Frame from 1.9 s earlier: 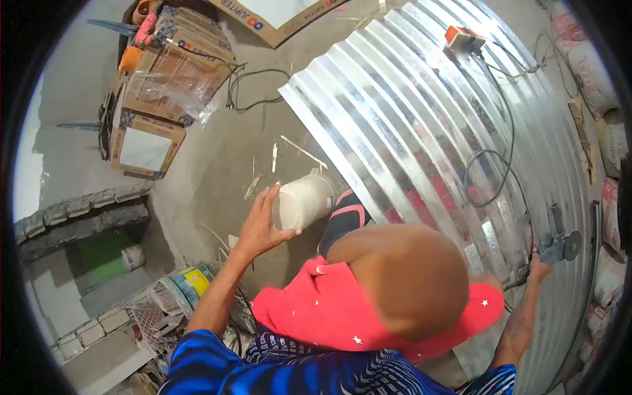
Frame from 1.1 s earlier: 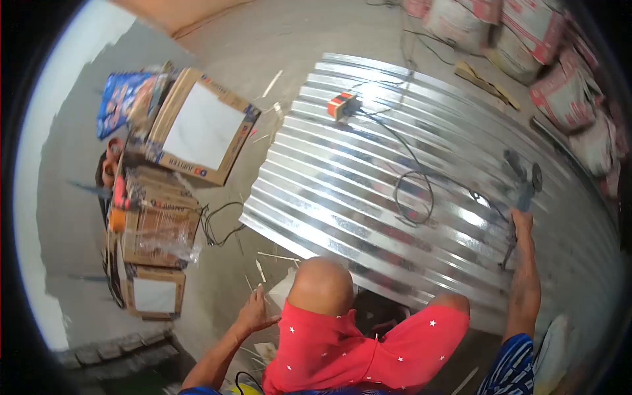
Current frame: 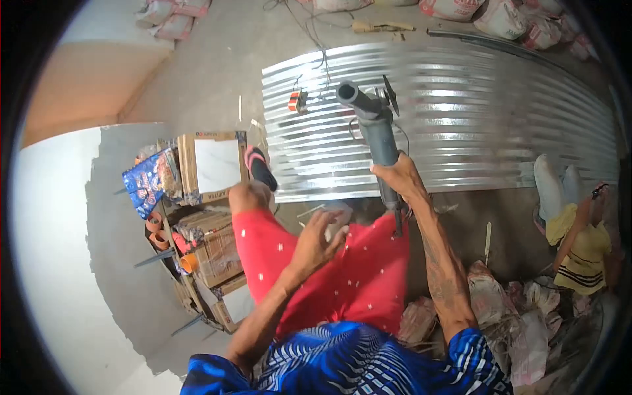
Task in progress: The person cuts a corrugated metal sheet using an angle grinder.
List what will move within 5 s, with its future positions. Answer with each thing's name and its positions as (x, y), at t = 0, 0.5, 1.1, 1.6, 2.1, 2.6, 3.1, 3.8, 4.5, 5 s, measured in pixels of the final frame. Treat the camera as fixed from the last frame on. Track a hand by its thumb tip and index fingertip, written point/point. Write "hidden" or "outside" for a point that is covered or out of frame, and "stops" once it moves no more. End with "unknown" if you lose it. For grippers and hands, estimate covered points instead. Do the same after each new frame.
grey angle grinder: (379, 136) (323, 111) (242, 110) (278, 98) (288, 87) (280, 82) (373, 65) (391, 112) (384, 117) (369, 118)
orange and white socket box: (297, 101) (297, 101) (297, 101) (297, 101) (297, 101) (297, 101) (297, 101) (297, 101) (239, 100) (248, 100)
black power cord: (403, 136) (334, 113) (330, 103) (358, 110) (370, 109) (358, 104) (367, 119) (337, 131) (293, 140) (293, 143)
left hand: (344, 230)/(340, 212) (254, 193)/(257, 185) (233, 164)/(238, 162) (269, 136)/(280, 137) (301, 137)/(306, 136) (289, 116)/(295, 119) (352, 125)/(354, 118) (289, 130)/(292, 127) (219, 122)/(218, 123) (235, 130)/(237, 127)
right hand: (375, 169)/(380, 165) (306, 133)/(324, 131) (225, 132)/(247, 128) (268, 119)/(282, 114) (279, 104)/(293, 108) (267, 98)/(284, 94) (362, 77)/(366, 83) (378, 125)/(381, 128) (372, 129)/(375, 133) (358, 132)/(361, 134)

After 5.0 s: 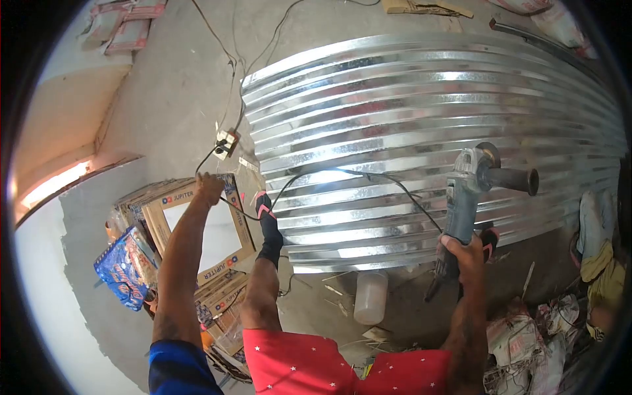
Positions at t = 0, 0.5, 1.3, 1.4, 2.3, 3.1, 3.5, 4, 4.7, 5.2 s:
grey angle grinder: (462, 207) (478, 204) (477, 217) (477, 217) (480, 213) (488, 212) (489, 213) (472, 202) (446, 195) (427, 177)
black power cord: (301, 174) (327, 168) (340, 227) (340, 229) (361, 283) (400, 258) (415, 268) (366, 288) (403, 273) (386, 289)
left hand: (215, 193)/(219, 185) (292, 211)/(276, 184) (313, 266)/(311, 245) (334, 252)/(328, 236) (332, 299)/(332, 297) (391, 282)/(393, 252) (400, 282)/(410, 269) (446, 227)/(436, 207) (429, 200)/(434, 163) (403, 177)/(403, 140)
right hand: (446, 240)/(446, 236) (462, 232)/(457, 227) (464, 234)/(458, 234) (463, 235)/(458, 235) (469, 233)/(466, 225) (477, 234)/(466, 224) (475, 240)/(465, 227) (460, 227)/(452, 222) (434, 236)/(441, 224) (418, 222)/(422, 209)

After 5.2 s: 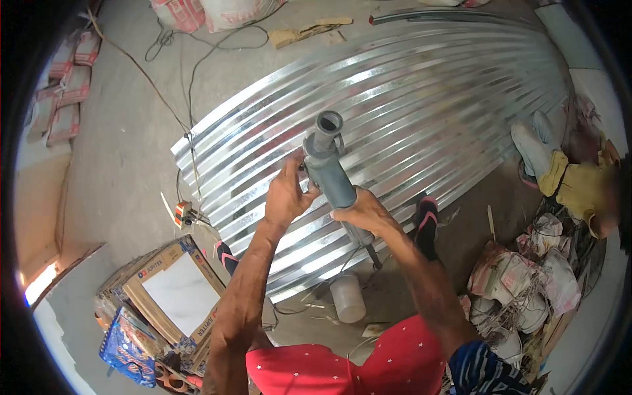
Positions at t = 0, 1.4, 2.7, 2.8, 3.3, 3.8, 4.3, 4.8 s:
grey angle grinder: (331, 178) (316, 127) (327, 73) (327, 70) (323, 68) stops
black power cord: (336, 275) (350, 249) (356, 190) (355, 189) (355, 184) stops
left hand: (313, 185)/(302, 159) (332, 132)/(329, 134) (340, 75)/(322, 74) (341, 73)/(323, 72) (334, 70)/(317, 70) (333, 68)/(317, 71) stops
right hand: (336, 214)/(339, 203) (328, 173)/(341, 160) (333, 99)/(337, 97) (333, 96)/(336, 93) stops

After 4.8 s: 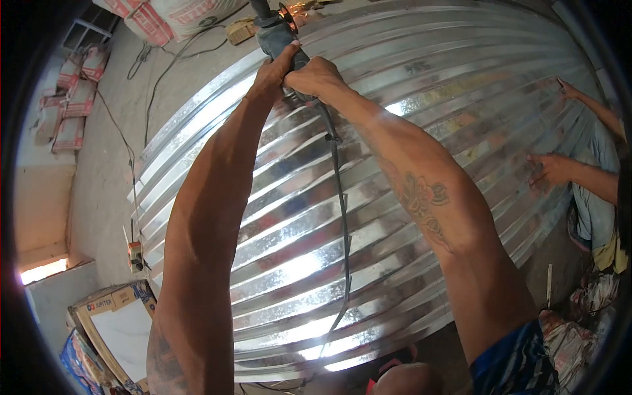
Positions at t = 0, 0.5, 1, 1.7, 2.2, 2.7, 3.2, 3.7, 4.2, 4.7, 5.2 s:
black power cord: (347, 247) (348, 247) (349, 244) (353, 245) (355, 245) (355, 246) (355, 243) (360, 249) (363, 250) stops
left hand: (294, 43)/(291, 58) (293, 44)/(293, 58) (295, 48)/(292, 63) (295, 47)/(290, 64) (297, 48)/(291, 66) (301, 71)/(301, 54) (297, 47)/(294, 72) (298, 52)/(296, 73) stops

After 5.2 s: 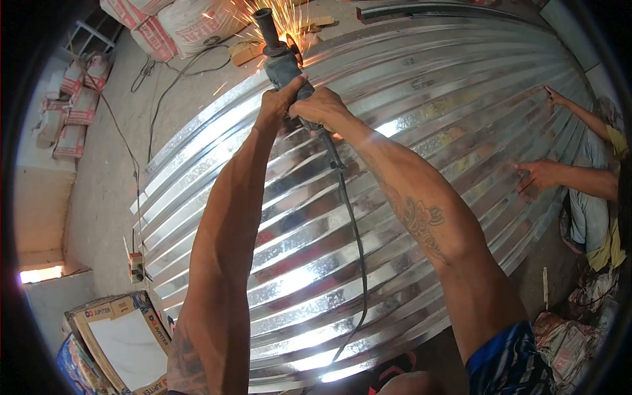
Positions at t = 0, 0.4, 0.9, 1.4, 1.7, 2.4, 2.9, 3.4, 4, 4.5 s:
grey angle grinder: (284, 72) (284, 74) (285, 71) (284, 73) (286, 73) (288, 76) (288, 78) (288, 80) (289, 84) (289, 86)
black power cord: (362, 262) (363, 264) (359, 260) (360, 265) (365, 267) (370, 266) (371, 268) (374, 269) (376, 271) (381, 273)
left hand: (302, 78)/(300, 95) (304, 78)/(301, 94) (304, 77)/(298, 95) (303, 79)/(295, 96) (305, 81)/(300, 93) (305, 81)/(301, 95) (307, 83)/(302, 98) (309, 89)/(301, 102) (309, 89)/(303, 103) (310, 93)/(301, 107)
right hand: (292, 115)/(305, 115) (294, 115)/(307, 114) (294, 111)/(306, 112) (295, 113)/(306, 113) (296, 115)/(307, 116) (297, 120)/(311, 116) (298, 122)/(312, 122) (299, 124)/(315, 122) (301, 129)/(315, 126) (302, 131)/(319, 128)

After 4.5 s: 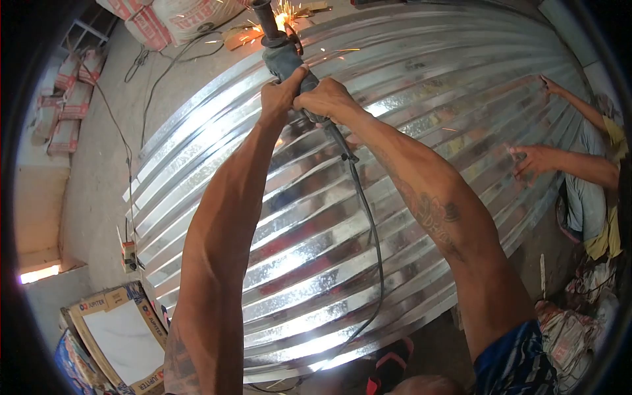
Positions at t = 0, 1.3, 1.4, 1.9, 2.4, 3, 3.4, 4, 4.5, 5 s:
grey angle grinder: (284, 63) (291, 66) (293, 66) (293, 69) (295, 69) stops
black power cord: (379, 252) (387, 252) (389, 253) (392, 257) (394, 259) (395, 263) (396, 264) (399, 268) stops
left hand: (305, 70)/(296, 86) (312, 75)/(299, 95) (313, 75)/(299, 95) (314, 77)/(299, 95) (317, 78)/(302, 98) (316, 80)/(302, 100) (316, 80)/(303, 99) (320, 82)/(308, 102) (324, 84)/(311, 103) (318, 81)/(307, 100)
right hand: (297, 106)/(314, 105) (304, 112)/(319, 113) (305, 113)/(320, 114) (305, 115)/(320, 116) (307, 116)/(321, 117) (308, 118)/(322, 118) (308, 119)/(322, 119) stops

